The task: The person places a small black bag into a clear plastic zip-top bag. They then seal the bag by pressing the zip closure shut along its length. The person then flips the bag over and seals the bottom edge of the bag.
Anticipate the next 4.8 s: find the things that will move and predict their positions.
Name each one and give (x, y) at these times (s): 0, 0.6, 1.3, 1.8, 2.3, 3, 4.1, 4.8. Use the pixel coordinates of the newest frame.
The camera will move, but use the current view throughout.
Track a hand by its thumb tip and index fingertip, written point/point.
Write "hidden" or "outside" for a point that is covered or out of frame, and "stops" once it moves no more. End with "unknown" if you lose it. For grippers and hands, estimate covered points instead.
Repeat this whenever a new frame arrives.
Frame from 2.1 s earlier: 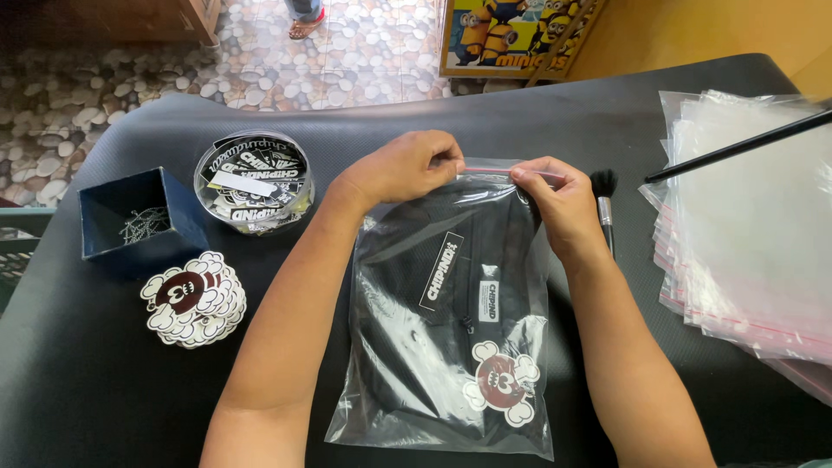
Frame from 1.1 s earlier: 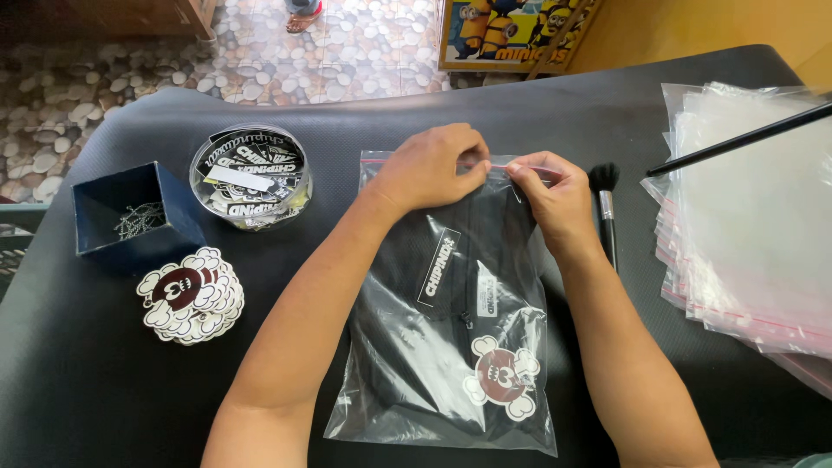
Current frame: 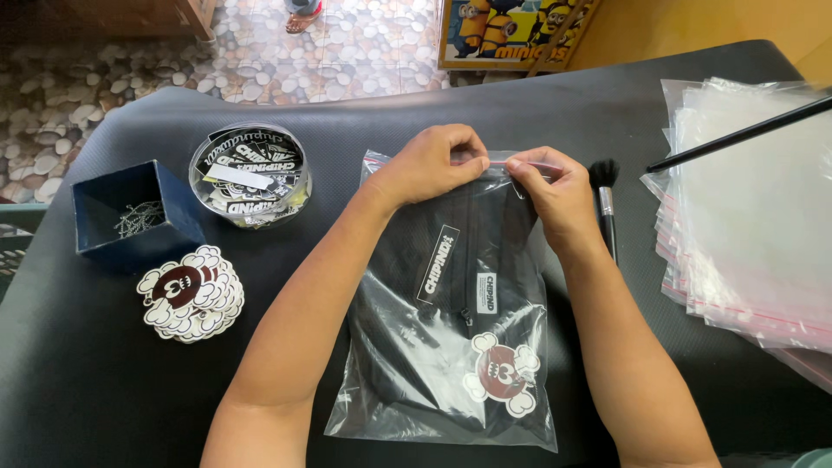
left hand: (485, 167)/(483, 164) (486, 167)/(483, 164) (484, 167)/(483, 164) (486, 169)/(482, 165) (429, 156)/(422, 159) (392, 159)/(397, 158) (381, 151)/(392, 149) (392, 158)/(385, 162)

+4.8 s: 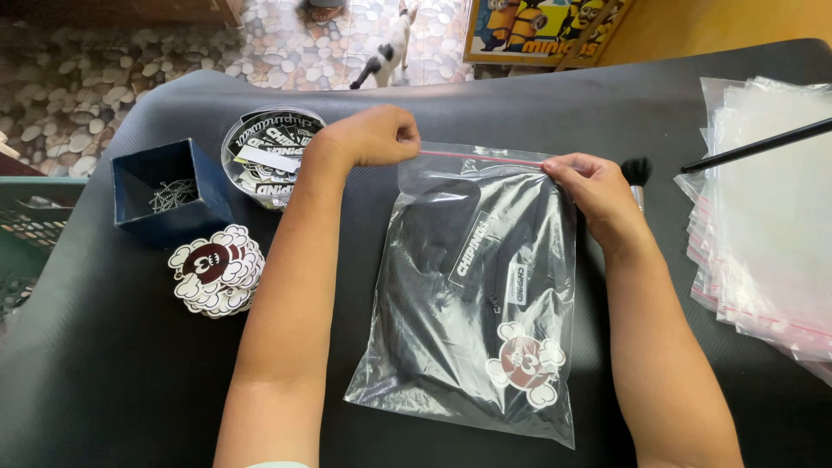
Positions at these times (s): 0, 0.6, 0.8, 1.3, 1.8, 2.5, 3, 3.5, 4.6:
left hand: (418, 147)/(411, 152) (422, 142)/(410, 148) (423, 140)/(410, 149) (439, 137)/(435, 148) (431, 145)/(439, 145) (430, 144)/(438, 141) (423, 141)/(418, 143) (423, 141)/(425, 152) (420, 144)/(418, 148)
right hand: (538, 167)/(540, 164) (539, 166)/(539, 162) (538, 165)/(539, 162) (540, 165)/(541, 162) (540, 166)/(541, 162) (542, 166)/(542, 163) (548, 167)/(546, 162) (523, 149)/(528, 135) (457, 158)/(460, 152)

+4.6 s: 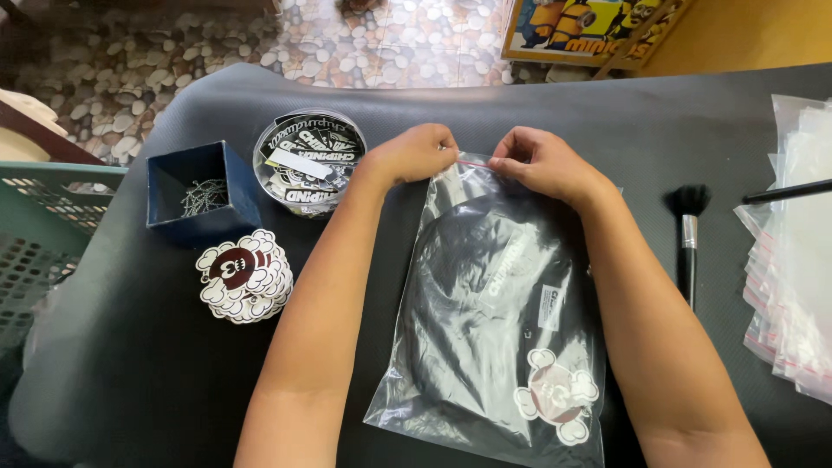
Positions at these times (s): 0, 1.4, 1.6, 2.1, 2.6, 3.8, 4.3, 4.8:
left hand: (455, 153)/(452, 156) (466, 159)/(470, 155) (467, 160)/(470, 156) (466, 163)/(472, 155) (469, 158)/(467, 159) (476, 163)/(464, 165) (477, 163)/(463, 164) (479, 164)/(470, 166)
right hand: (493, 170)/(497, 164) (491, 169)/(491, 153) stops

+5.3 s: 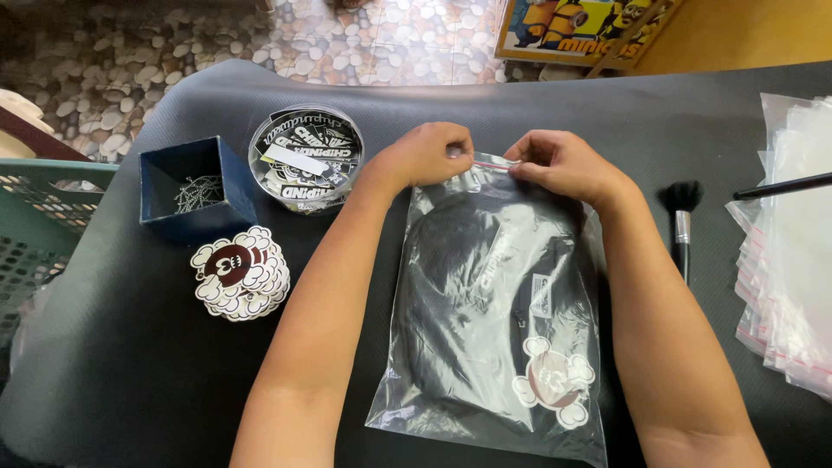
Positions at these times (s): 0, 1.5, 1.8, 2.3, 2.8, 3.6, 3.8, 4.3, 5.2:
left hand: (474, 159)/(466, 161) (488, 169)/(478, 167) (487, 162)/(475, 161) (485, 164)/(476, 163) stops
right hand: (511, 174)/(507, 163) (508, 172)/(506, 149) (505, 167)/(507, 143) (513, 171)/(507, 152) (526, 167)/(521, 156) (524, 171)/(520, 156) (523, 172)/(520, 157) (525, 168)/(520, 148) (509, 166)/(502, 147)

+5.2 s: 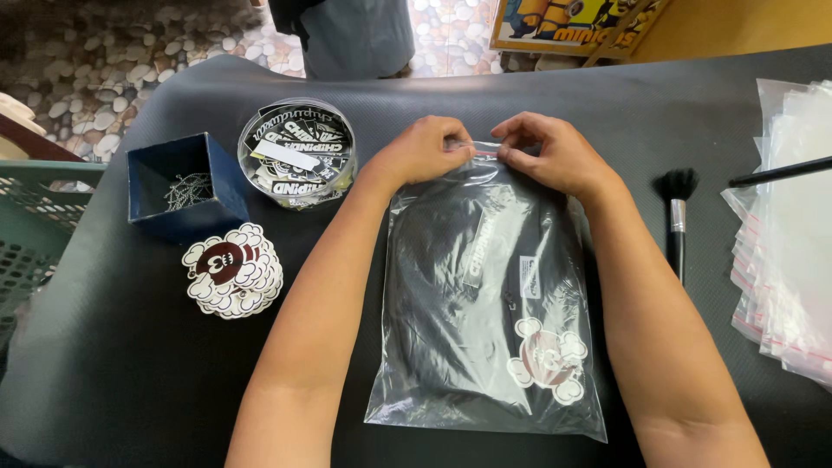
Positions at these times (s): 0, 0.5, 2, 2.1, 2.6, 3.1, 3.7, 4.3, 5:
left hand: (472, 155)/(469, 153) (472, 156)/(468, 152) (458, 150)/(451, 150) (459, 152)/(450, 150) (460, 151)/(451, 146) (458, 155)/(456, 150) (470, 158)/(457, 143) (475, 150)/(457, 152) (463, 149)/(461, 140)
right hand: (502, 158)/(495, 139) (503, 160)/(496, 142) (494, 160)/(487, 133) (495, 161)/(488, 133) (495, 156)/(490, 144) (493, 160)/(488, 147) (485, 159)/(487, 156) (507, 161)/(507, 155) (520, 155)/(519, 143)

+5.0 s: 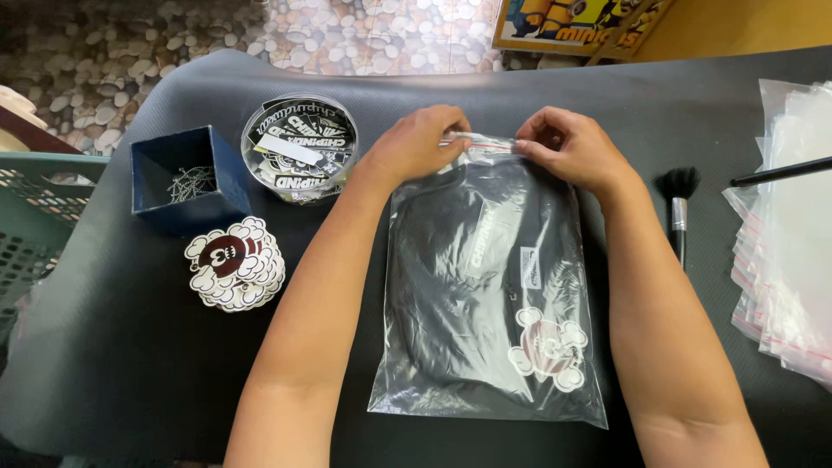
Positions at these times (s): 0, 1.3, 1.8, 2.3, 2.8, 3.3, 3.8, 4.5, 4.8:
left hand: (466, 146)/(463, 136) (422, 132)/(437, 130) (425, 134)/(432, 143) (444, 132)/(437, 147) (441, 135)/(436, 146) (445, 140)/(437, 145) (437, 143)/(434, 145) (412, 136)/(413, 138) (402, 140)/(405, 143)
right hand: (522, 153)/(522, 141) (485, 143)/(479, 126) (475, 140)/(474, 143) (475, 146)/(479, 137) stops

